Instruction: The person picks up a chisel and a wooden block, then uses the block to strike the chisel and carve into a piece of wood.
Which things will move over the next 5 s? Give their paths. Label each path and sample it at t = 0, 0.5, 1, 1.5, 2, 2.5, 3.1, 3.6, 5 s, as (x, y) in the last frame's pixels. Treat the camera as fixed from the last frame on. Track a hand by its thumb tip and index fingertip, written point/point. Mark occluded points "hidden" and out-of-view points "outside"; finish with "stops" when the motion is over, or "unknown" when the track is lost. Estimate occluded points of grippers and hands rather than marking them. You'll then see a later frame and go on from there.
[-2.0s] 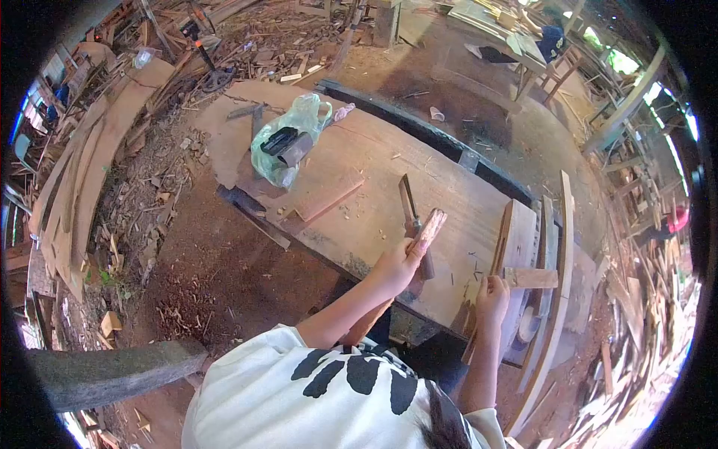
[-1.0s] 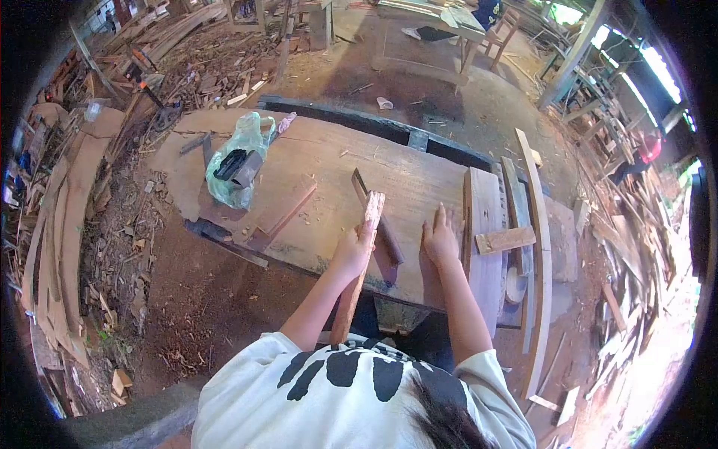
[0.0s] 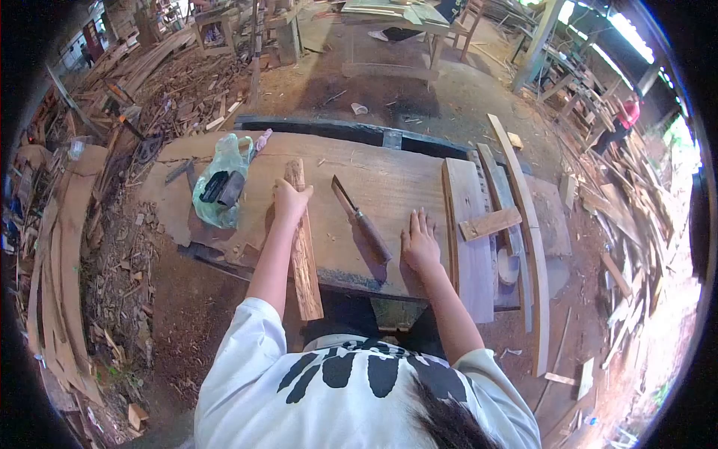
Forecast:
left hand: (310, 183)/(289, 184) (335, 186)/(318, 175) (426, 237)/(418, 223) (442, 238)/(430, 235) (416, 247)/(418, 230) (423, 242)/(427, 236) (425, 245)/(431, 228) (422, 242)/(427, 222) (425, 241)/(428, 237)
right hand: (406, 231)/(418, 212) (410, 236)/(413, 217) (427, 238)/(429, 224) (425, 241)/(438, 226) (428, 253)/(430, 225) (431, 253)/(426, 243) (429, 245)/(427, 231) (432, 244)/(426, 228) (433, 249)/(432, 244)

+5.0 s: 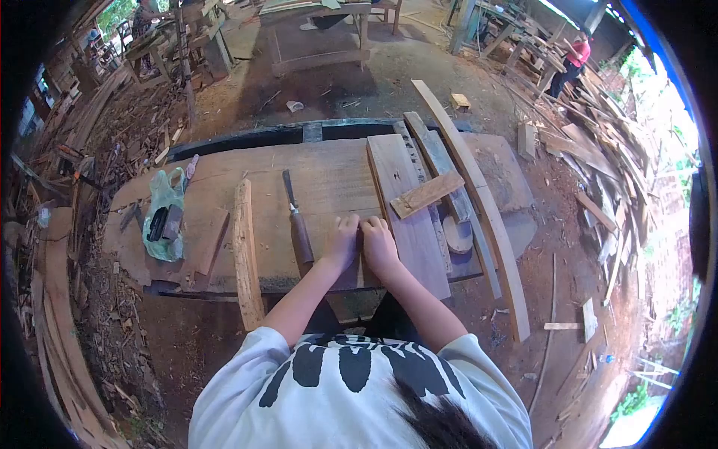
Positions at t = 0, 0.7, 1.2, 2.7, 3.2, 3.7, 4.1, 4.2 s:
left hand: (356, 229)/(357, 224) (352, 230)/(354, 222) (359, 228)/(358, 224) (354, 231)/(357, 231) (358, 234)/(357, 234) (358, 230)/(359, 231) (339, 220)/(343, 222) (338, 219)/(342, 221)
right hand: (365, 235)/(363, 230) (363, 237)/(359, 226) (362, 233)/(358, 228) (359, 232)/(356, 234) (363, 236)/(362, 235) (365, 230)/(367, 229) (371, 220)/(366, 221) (371, 219)/(366, 219)

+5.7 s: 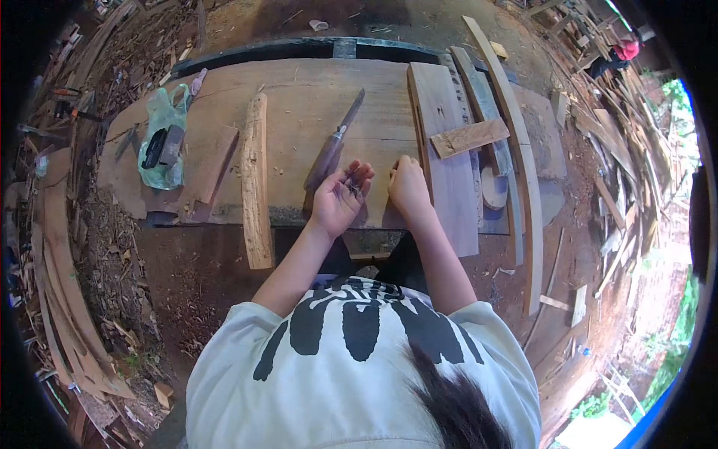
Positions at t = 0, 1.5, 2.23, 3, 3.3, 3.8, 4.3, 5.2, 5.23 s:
green plastic bag: (164, 134) (164, 134) (177, 127) (181, 123) (176, 121) (170, 130) (165, 135) stops
small dark nail box: (164, 147) (164, 147) (164, 147) (164, 147) (164, 147) (164, 147) (164, 147) (135, 172) (135, 173)
left hand: (338, 169)/(355, 164) (199, 73)/(183, 75) (176, 124)/(180, 122) (182, 124)/(174, 128) (181, 109)/(172, 115) (167, 95)/(170, 96) (150, 123)/(140, 128) (147, 171)/(144, 177) (148, 172)/(143, 178)
right hand: (396, 175)/(397, 168) (441, 205)/(441, 207) (429, 195)/(431, 197) (428, 189)/(432, 192) (430, 190)/(433, 192) (426, 188)/(428, 190) (361, 137)/(368, 131) (172, 116)/(179, 105) (172, 117)/(179, 107)

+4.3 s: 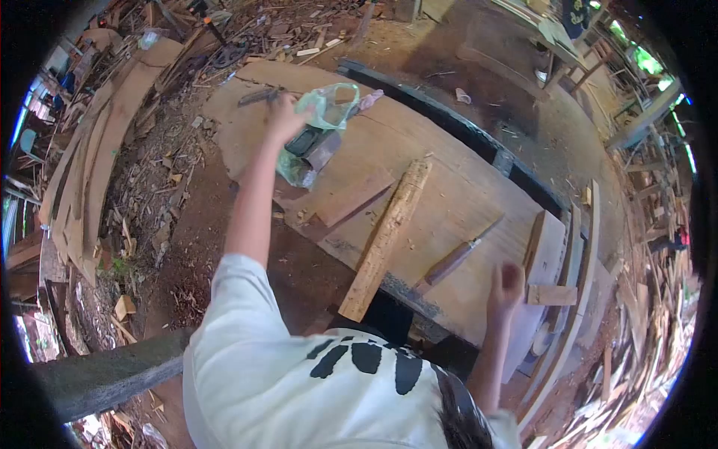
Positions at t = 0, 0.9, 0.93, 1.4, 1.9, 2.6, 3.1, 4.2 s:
rough chipped wood piece: (387, 238) (387, 238) (387, 238) (387, 238) (387, 238) (391, 233) (434, 252) (440, 288)
wooden-handled chisel: (466, 248) (466, 248) (466, 248) (466, 248) (466, 248) (465, 271) (491, 312) (524, 353)
green plastic bag: (314, 126) (312, 128) (311, 127) (304, 111) (308, 124) stops
small dark nail box: (314, 145) (279, 144) (276, 145) (271, 146) (298, 139) stops
left hand: (313, 107)/(295, 101) (286, 154)/(275, 153) (284, 154)/(272, 153) (281, 150)/(271, 155) (311, 150)/(289, 143) (394, 259)/(373, 239) (423, 278)/(430, 252) (424, 304)/(438, 271)
right hand: (497, 267)/(503, 264) (334, 115)/(343, 108) (333, 116)/(342, 110) (310, 88)/(315, 89) (411, 106)/(416, 92) (455, 303)/(472, 293) (490, 344)/(498, 344) (552, 388)/(556, 375)

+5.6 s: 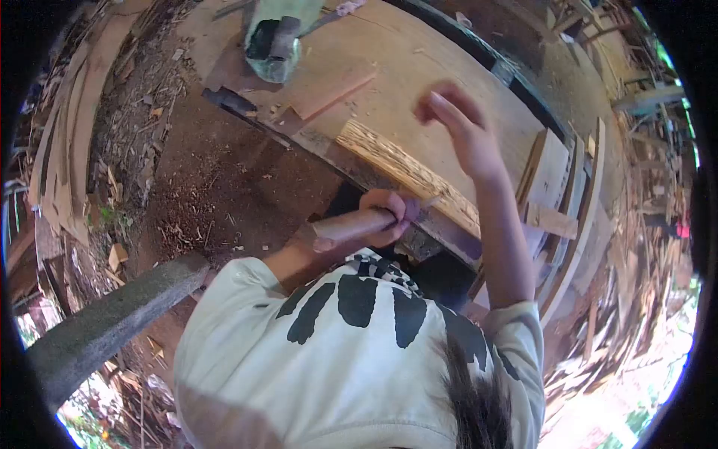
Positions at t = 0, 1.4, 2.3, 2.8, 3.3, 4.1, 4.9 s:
wooden-handled chisel: (381, 217) (485, 265) (486, 251) (484, 243) (481, 243) (478, 244) (488, 230)
reddish wooden block: (333, 90) (510, 185) (508, 180) stops
left hand: (409, 223)/(399, 222) (503, 279)/(500, 273) (497, 265)/(505, 261) (495, 258)/(503, 254) (493, 258)/(498, 254) (487, 261)/(495, 257) (500, 248)/(503, 243)
right hand: (429, 101)/(419, 97) (506, 194)/(509, 194) (499, 189)/(502, 190) (495, 188)/(502, 190) stops

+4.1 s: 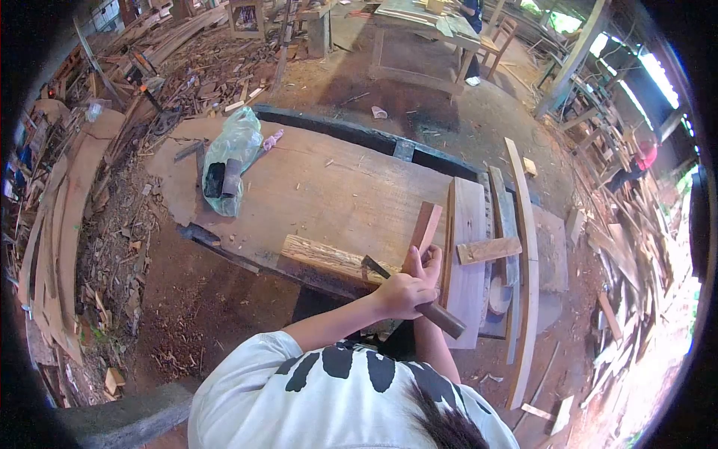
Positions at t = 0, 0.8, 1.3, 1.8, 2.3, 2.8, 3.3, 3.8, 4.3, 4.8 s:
wooden-handled chisel: (412, 295) (411, 280) (416, 282) (413, 282) (413, 278) (417, 278) (414, 279) (416, 278) (417, 272) (417, 252)
reddish wooden block: (422, 236) (424, 235) (424, 234) (424, 234) (423, 233) (426, 233) (425, 233) (425, 233) (426, 233) (442, 232)
left hand: (425, 305)/(428, 299) (427, 289)/(425, 283) (432, 288)/(428, 282) (430, 287)/(425, 280) (430, 285)/(426, 277) (434, 286)/(434, 273) (432, 286)/(428, 278) (434, 285)/(434, 270) (434, 277)/(430, 271) (435, 255)/(432, 245)
right hand: (411, 248)/(421, 247) (409, 249)/(423, 248) (408, 248)/(422, 249) (408, 248)/(421, 249) (407, 247)/(422, 248) (408, 247)/(421, 249) (408, 246)/(422, 249) (409, 248)/(423, 250) (408, 248)/(424, 248) (430, 252)/(435, 244)

